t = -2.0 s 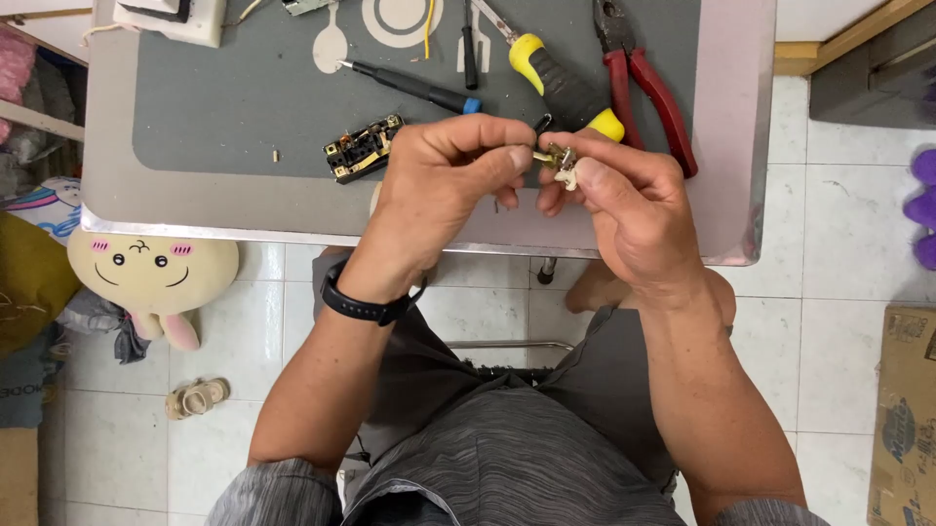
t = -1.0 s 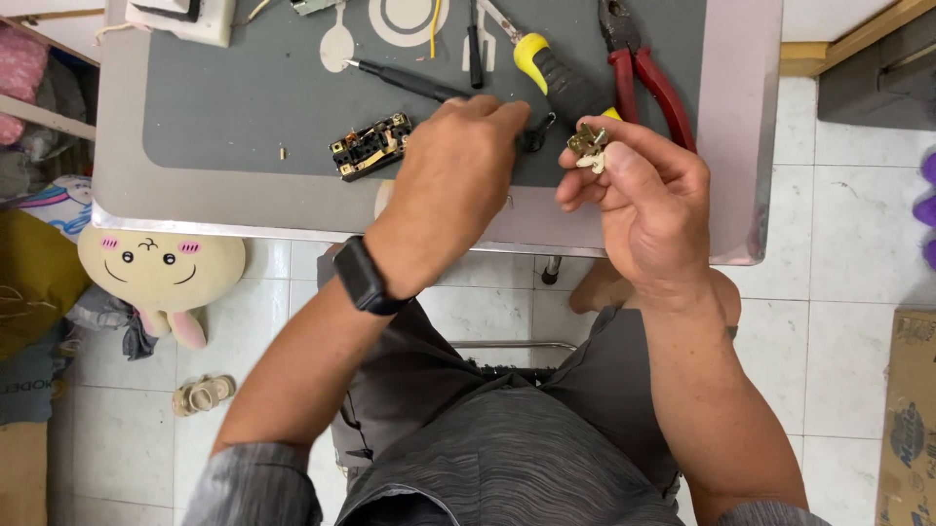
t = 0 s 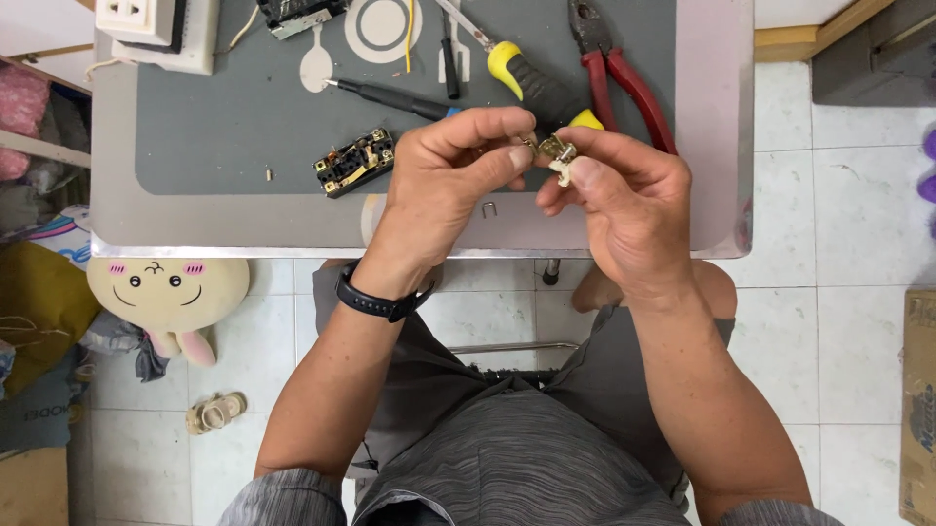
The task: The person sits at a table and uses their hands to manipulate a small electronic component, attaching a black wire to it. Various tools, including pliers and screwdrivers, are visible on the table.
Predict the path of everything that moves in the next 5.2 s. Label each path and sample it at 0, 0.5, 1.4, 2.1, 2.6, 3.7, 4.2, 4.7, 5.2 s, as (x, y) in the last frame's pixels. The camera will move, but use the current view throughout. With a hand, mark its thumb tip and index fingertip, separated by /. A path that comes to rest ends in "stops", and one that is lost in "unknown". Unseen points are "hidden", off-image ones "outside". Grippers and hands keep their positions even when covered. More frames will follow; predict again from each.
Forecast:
brass switch bracket with white plastic lever: (557, 156) (555, 151) (549, 152) (547, 150) (543, 156) (529, 159) stops
left hand: (523, 154)/(529, 123) (522, 163)/(528, 111) (532, 139)/(533, 121) (523, 148)/(519, 107) (522, 155)/(516, 107) (513, 159)/(500, 105) (514, 162)/(512, 118) (510, 162)/(524, 129) (509, 163)/(509, 108)
right hand: (575, 163)/(561, 136) (575, 157)/(558, 131) (557, 164)/(545, 127) (554, 160)/(549, 134) (548, 169)/(543, 132) (532, 177)/(537, 139) (533, 175)/(529, 148) (545, 165)/(537, 146) (545, 156)/(537, 141)

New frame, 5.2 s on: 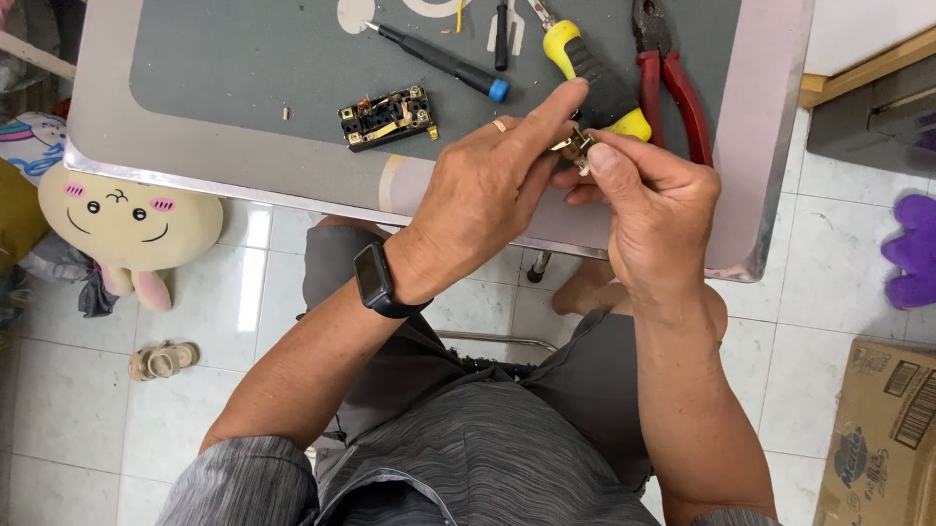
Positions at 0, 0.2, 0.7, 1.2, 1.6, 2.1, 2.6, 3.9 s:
brass switch bracket with white plastic lever: (578, 148) (578, 144) (587, 148) (576, 141) (586, 141) (582, 139) (604, 122) (596, 124)
left hand: (552, 149)/(574, 89) (547, 157)/(576, 85) (547, 151)/(575, 72) (556, 141)/(573, 81) (566, 139)/(574, 90) (560, 135)/(565, 96) (570, 124)/(573, 80) (578, 135)/(592, 73)
right hand: (596, 148)/(585, 131) (601, 145)/(587, 129) (612, 139)/(593, 123) (578, 156)/(577, 116) (609, 133)/(593, 106) (596, 147)/(586, 107) (639, 116)/(591, 112) (612, 110)/(574, 142)

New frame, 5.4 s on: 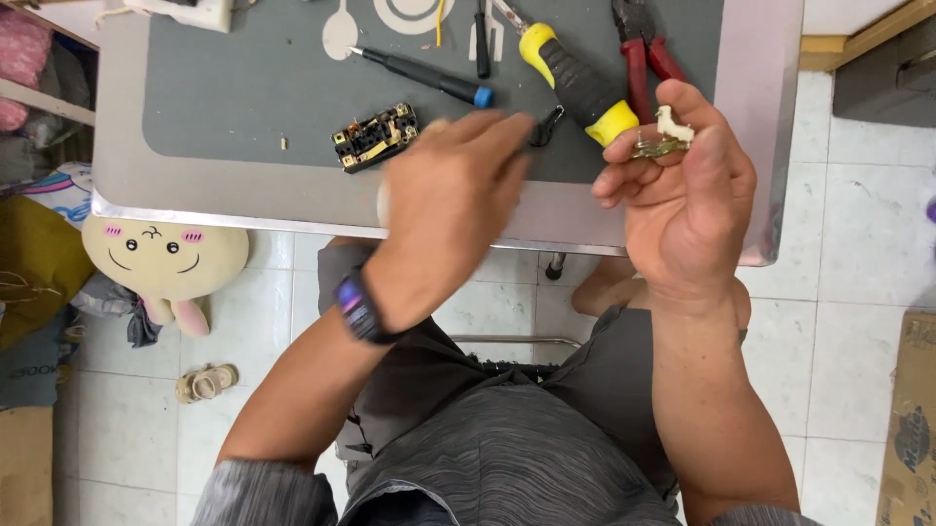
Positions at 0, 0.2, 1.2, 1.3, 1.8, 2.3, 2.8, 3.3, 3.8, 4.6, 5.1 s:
brass switch bracket with white plastic lever: (663, 139) (652, 136) (621, 137) (615, 139) (608, 139) (598, 144) (601, 141) (600, 148) (593, 155) (591, 146) (595, 141)
black toggle lever with white tip: (546, 129) (551, 128) (581, 122) (587, 118) (592, 120) (584, 103) (589, 117) (580, 111) (575, 115) (559, 107) (579, 110)
left hand: (513, 156)/(526, 139) (521, 138)/(561, 101) (568, 133)/(573, 112) (576, 126)/(585, 112) (577, 118)/(582, 129) (589, 106)/(584, 110) (584, 121)/(583, 134) (572, 130)/(600, 100) (585, 136)/(602, 93) (581, 121)/(559, 140) (567, 97)/(595, 88)
right hand: (710, 135)/(662, 93) (686, 136)/(649, 102) (647, 155)/(625, 100) (633, 158)/(622, 101) (627, 151)/(615, 105) (618, 152)/(605, 106) (634, 138)/(611, 89) (594, 169)/(600, 111) (609, 155)/(597, 131) (632, 136)/(566, 129) (605, 154)/(581, 139)

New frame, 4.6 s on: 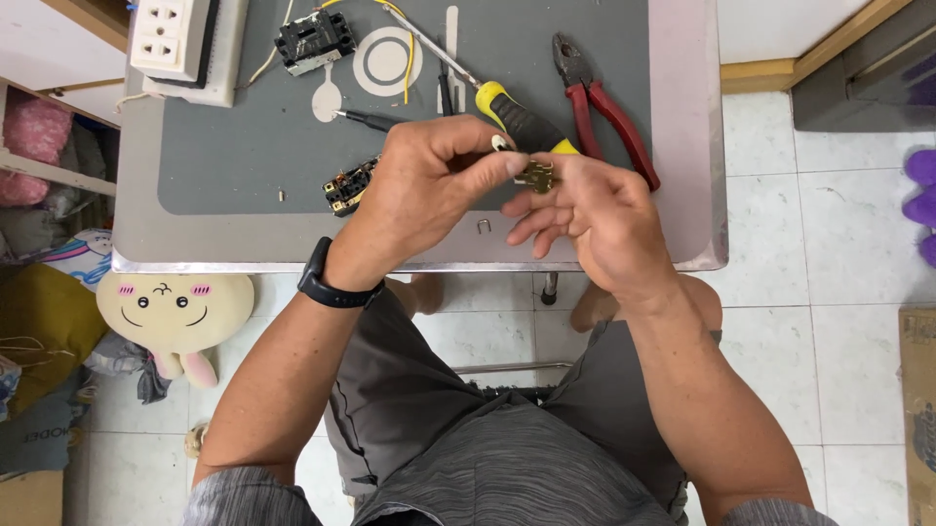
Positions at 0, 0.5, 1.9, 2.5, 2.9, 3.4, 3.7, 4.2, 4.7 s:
brass switch bracket with white plastic lever: (537, 177) (544, 172) (556, 177) (553, 175) (550, 171) (551, 162) (538, 166) (482, 187) (399, 190)
black toggle lever with white tip: (505, 148) (521, 148) (537, 159) (538, 163) (531, 162) (523, 146) (505, 152) (475, 148) (363, 158)
left hand: (522, 157)/(508, 174) (507, 140)/(532, 129) (544, 129)/(521, 184) (547, 132)/(527, 189) (537, 120)/(518, 192) (539, 173)/(522, 183) (520, 171)/(475, 201) (464, 155)/(464, 170) (351, 175)/(353, 167)
right hand: (569, 165)/(519, 165) (552, 183)/(533, 172) (572, 181)/(540, 180) (569, 178)/(535, 177) (558, 175)/(534, 187) (555, 172)/(532, 175) (535, 178)/(520, 158) (484, 197)/(474, 189) (405, 198)/(397, 186)

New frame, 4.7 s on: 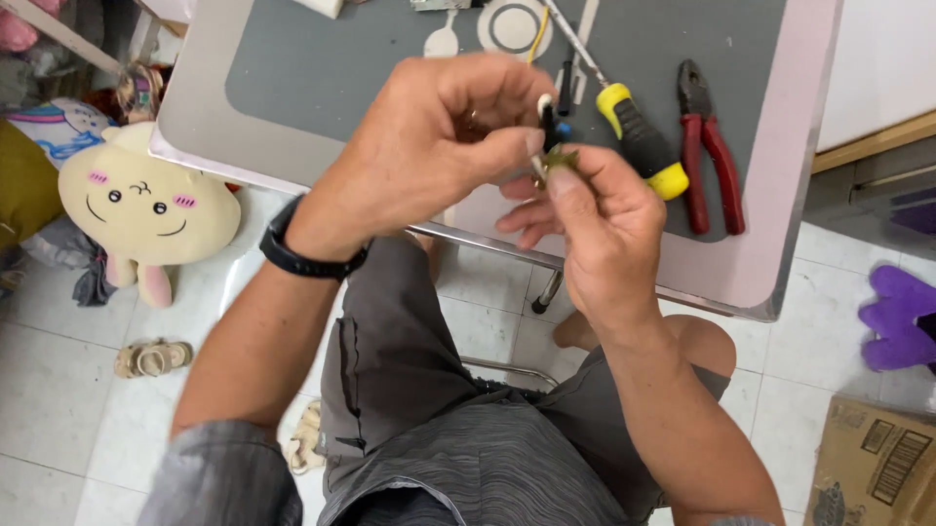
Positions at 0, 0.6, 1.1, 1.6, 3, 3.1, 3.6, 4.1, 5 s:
brass switch bracket with white plastic lever: (554, 164) (467, 139) (470, 142) (462, 139) stops
black toggle lever with white tip: (548, 120) (439, 85) (449, 107) (445, 112) (465, 126) stops
left hand: (537, 133)/(549, 126) (448, 114)/(440, 96) (452, 135)/(457, 127) (450, 129)/(444, 125) (430, 157)/(436, 121) (433, 162)/(436, 115) (434, 167)/(428, 94) (367, 247)/(374, 247) (380, 305)/(386, 302)
right hand: (556, 173)/(541, 159) (578, 123)/(568, 93) (458, 101)/(448, 99) (446, 104)/(442, 112) (469, 117)/(472, 131) (470, 117)/(473, 130) (542, 197)/(517, 140) (693, 293)/(706, 270) (562, 250)/(560, 249)

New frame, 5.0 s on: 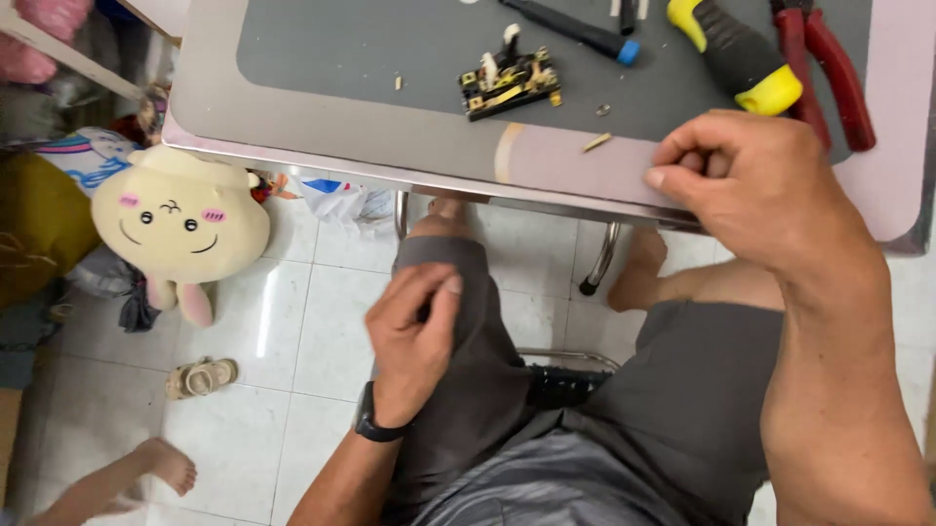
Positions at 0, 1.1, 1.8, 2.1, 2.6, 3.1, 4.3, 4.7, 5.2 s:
brass switch bracket with white plastic lever: (502, 73) (481, 83) (476, 76) (470, 59) (631, 76) (655, 98) (724, 46) (736, 40) (783, 32)
black toggle lever with white tip: (510, 44) (482, 53) (475, 38) (461, 3) outside (656, 29) outside outside outside
U-shaped metal wire clip: hidden hidden (740, 111) (739, 109) (707, 55) (799, 61) hidden hidden hidden
left hand: (451, 281)/(457, 277) (494, 77)/(492, 61) (500, 62)/(524, 10) (503, 26)/outside (702, 12)/outside (737, 76)/outside outside outside outside
right hand: (659, 178)/(656, 177) (738, 120)/(751, 122) (752, 114)/(749, 112) (740, 110)/(745, 106) (729, 60)/(717, 47) (834, 62)/(807, 51) (821, 45)/(814, 52) (876, 57)/(850, 64) outside

